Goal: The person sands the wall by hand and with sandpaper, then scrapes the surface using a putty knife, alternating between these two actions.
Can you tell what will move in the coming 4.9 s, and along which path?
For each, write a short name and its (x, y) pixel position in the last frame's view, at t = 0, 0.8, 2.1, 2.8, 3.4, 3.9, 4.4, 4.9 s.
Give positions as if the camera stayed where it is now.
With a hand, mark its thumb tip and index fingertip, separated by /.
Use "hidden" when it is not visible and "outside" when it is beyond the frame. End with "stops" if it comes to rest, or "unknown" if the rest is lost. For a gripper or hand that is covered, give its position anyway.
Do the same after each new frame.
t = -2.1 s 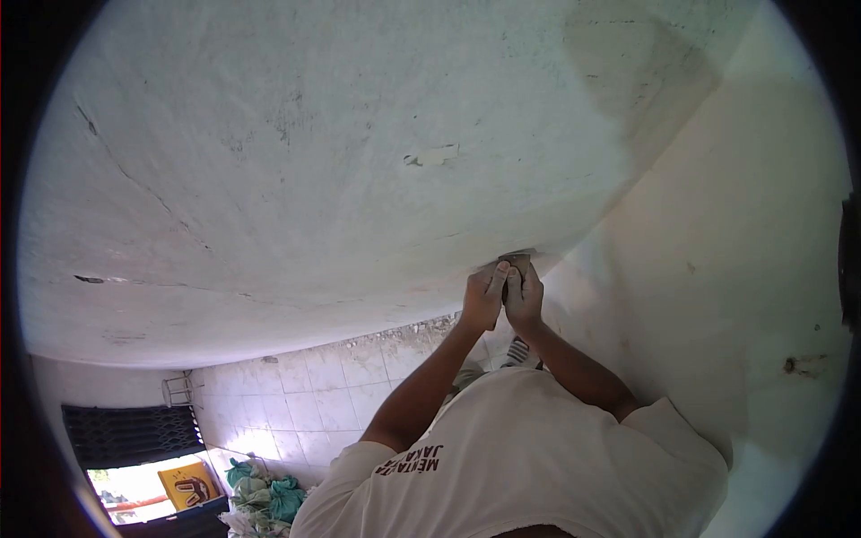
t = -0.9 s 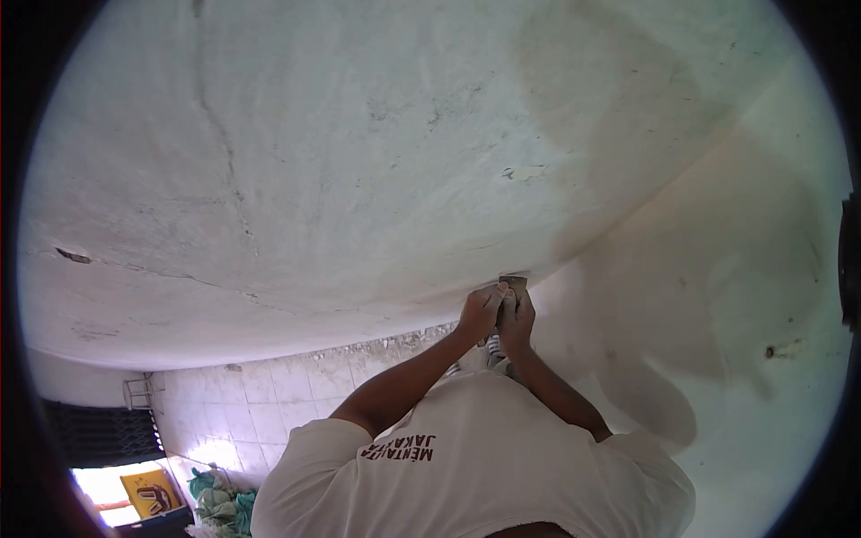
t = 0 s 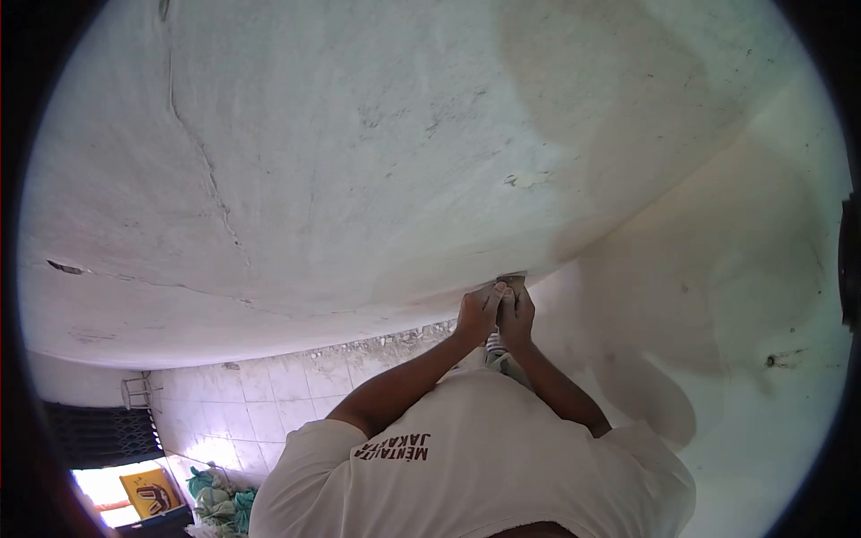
metal putty knife with pale handle: (510, 299) (508, 301) (510, 300) (504, 307) (505, 315) stops

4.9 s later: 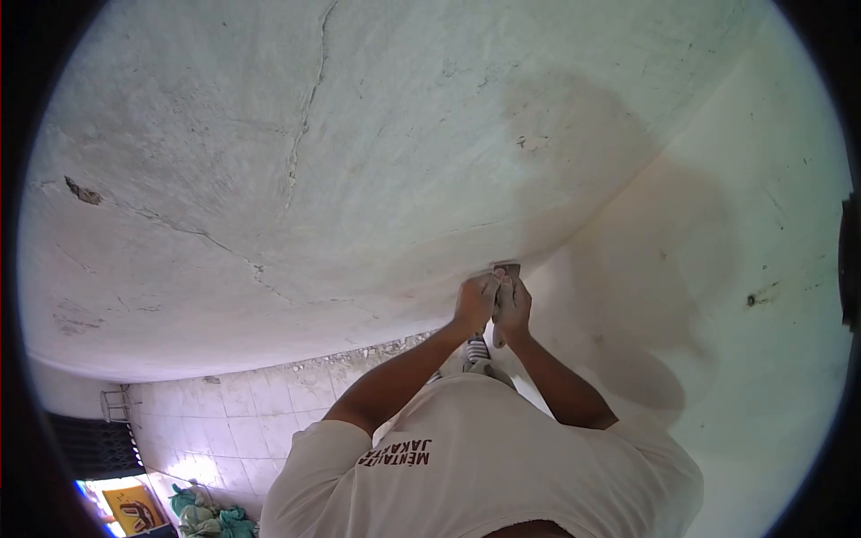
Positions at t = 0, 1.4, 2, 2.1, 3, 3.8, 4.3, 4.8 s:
folded brown sandpaper: hidden hidden hidden hidden hidden (495, 315) (492, 326) (476, 335)
left hand: (501, 275)/(498, 294) (496, 278)/(493, 298) (501, 273)/(500, 293) (500, 276)/(498, 294) (499, 279)/(493, 294) (503, 267)/(504, 289) (499, 274)/(495, 295) (495, 301)/(495, 311)
right hand: (508, 280)/(497, 282) (503, 283)/(495, 287) (509, 277)/(501, 288) (507, 283)/(499, 293) (508, 280)/(498, 280) (508, 278)/(502, 284) (507, 285)/(502, 286) (502, 301)/(501, 304)

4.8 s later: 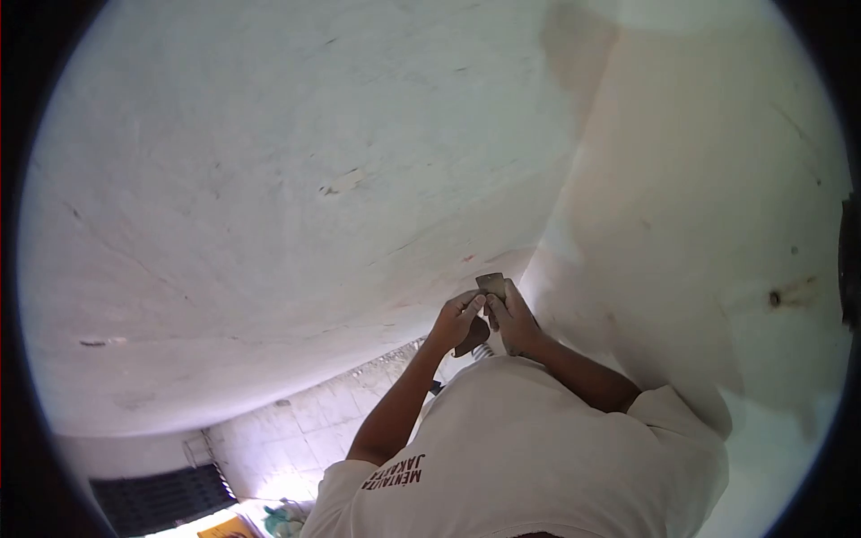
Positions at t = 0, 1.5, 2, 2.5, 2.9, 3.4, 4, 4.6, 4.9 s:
metal putty knife with pale handle: (494, 299) (489, 279) (494, 286) (488, 278) (491, 284) (486, 279) stops
folded brown sandpaper: (471, 335) (473, 311) (480, 314) (477, 307) (480, 311) (477, 308) (475, 291) (479, 302) (479, 302)
left hand: (483, 297)/(489, 304) (478, 269)/(484, 278) (480, 273)/(484, 284) stops
right hand: (491, 296)/(492, 298) (486, 275)/(491, 277) (490, 280)/(492, 282) (486, 275)/(487, 276) (487, 276)/(484, 275) (484, 275)/(481, 271) stops

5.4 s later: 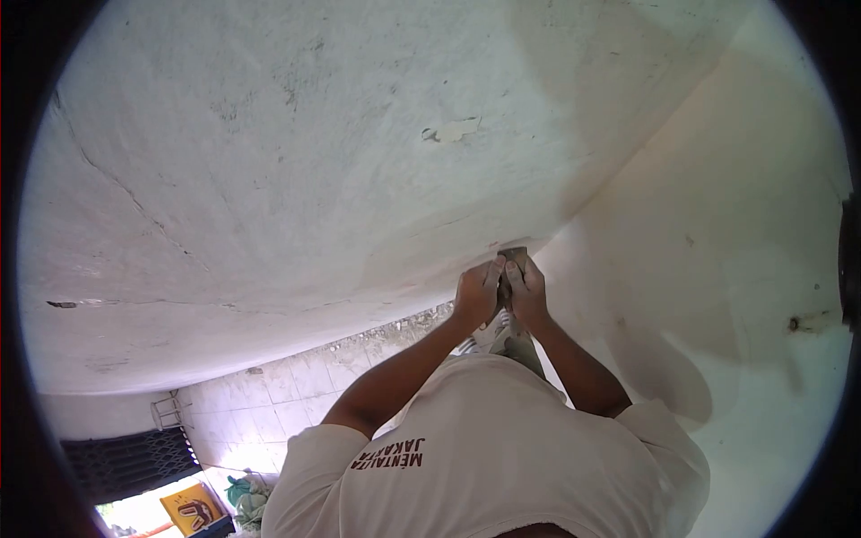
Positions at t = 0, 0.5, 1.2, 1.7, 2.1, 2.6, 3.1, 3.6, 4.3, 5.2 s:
metal putty knife with pale handle: (511, 272) (509, 267) (512, 266) (510, 267) (510, 269) (519, 301) (503, 294) (509, 281) stops
folded brown sandpaper: (499, 296) (495, 294) (495, 297) (491, 297) (491, 300) (475, 334) (482, 352) (503, 327) hidden hidden
left hand: (499, 257)/(499, 273) (497, 255)/(498, 271) (498, 256)/(500, 273) (497, 256)/(497, 273) (498, 251)/(499, 265) (496, 295)/(498, 287) (509, 318)/(511, 325) (509, 297)/(517, 304) (502, 305)/(503, 305) (501, 301)/(504, 309)
right hand: (510, 259)/(501, 260) (506, 259)/(497, 253) (509, 258)/(501, 259) (508, 262)/(499, 260) (507, 258)/(500, 260) (521, 270)/(515, 278) (496, 264)/(491, 269) (499, 253)/(495, 257) (497, 258)/(492, 262) (499, 254)/(490, 252)

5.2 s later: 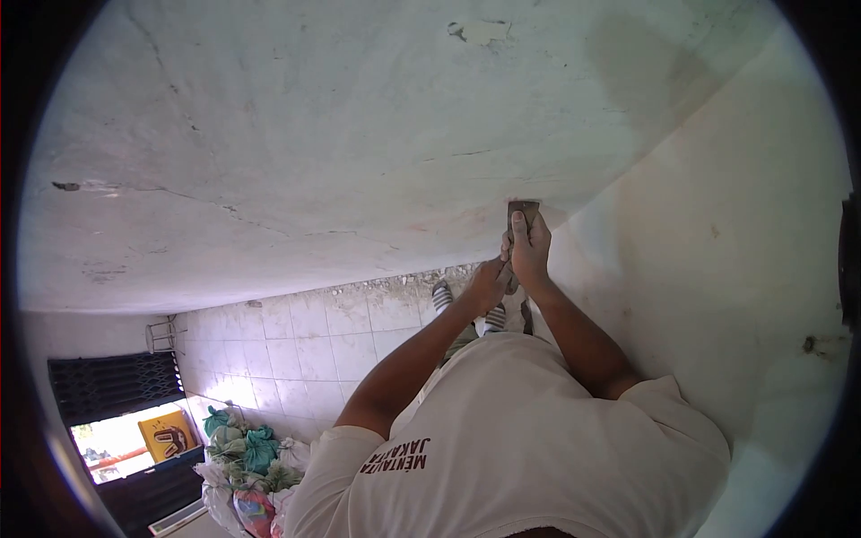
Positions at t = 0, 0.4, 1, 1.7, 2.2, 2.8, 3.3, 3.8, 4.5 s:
metal putty knife with pale handle: (518, 242) (515, 243) (373, 290) (228, 275) (142, 257) (160, 244) (168, 235) (177, 240) (175, 237)
folded brown sandpaper: hidden hidden (418, 344) (368, 284) (494, 212) (496, 215) (518, 203) (484, 206) (517, 204)
left hand: (511, 264)/(512, 274) (508, 269)/(509, 271) (382, 303)/(414, 297) (244, 311)/(276, 291) (167, 259)/(175, 253) (191, 248)/(196, 258) (193, 238)/(200, 253) (209, 245)/(211, 264) (195, 241)/(207, 269)
right hand: (518, 213)/(509, 209) (515, 214)/(509, 216) (452, 307)/(435, 271) (373, 293)/(373, 287) (475, 221)/(506, 210) (478, 224)/(511, 211) (475, 205)/(523, 206) (464, 210)/(509, 206) (488, 204)/(526, 209)

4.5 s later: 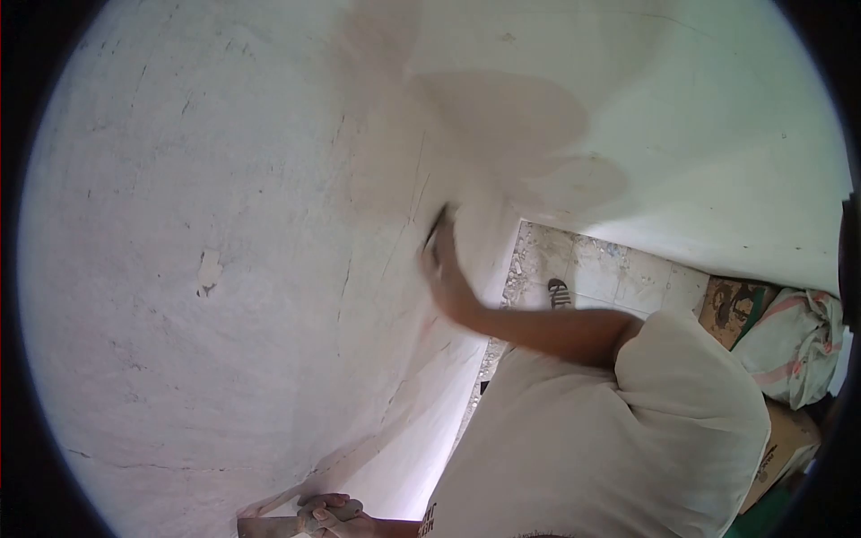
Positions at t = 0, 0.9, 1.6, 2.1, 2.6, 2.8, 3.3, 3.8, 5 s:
metal putty knife with pale handle: (296, 522) (302, 524) (311, 531) (332, 526) (432, 479) (430, 480) (466, 415) (542, 470) (504, 460)
folded brown sandpaper: (436, 231) (436, 222) (403, 282) (387, 309) (456, 489) (461, 478) (508, 382) (450, 271) (494, 190)
left hand: (308, 512)/(338, 517) (320, 508)/(344, 523) (329, 521)/(342, 515) (357, 523)/(363, 512) (442, 480)/(441, 466) (439, 478)/(443, 463) (484, 410)/(485, 409) (543, 454)/(543, 452) (512, 450)/(514, 447)
right hand: (422, 261)/(446, 223) (415, 265)/(437, 227) (402, 312)/(415, 265) (397, 338)/(387, 304) (440, 477)/(453, 470) (446, 467)/(455, 459) (497, 370)/(493, 372) (437, 256)/(427, 266) (484, 185)/(476, 171)

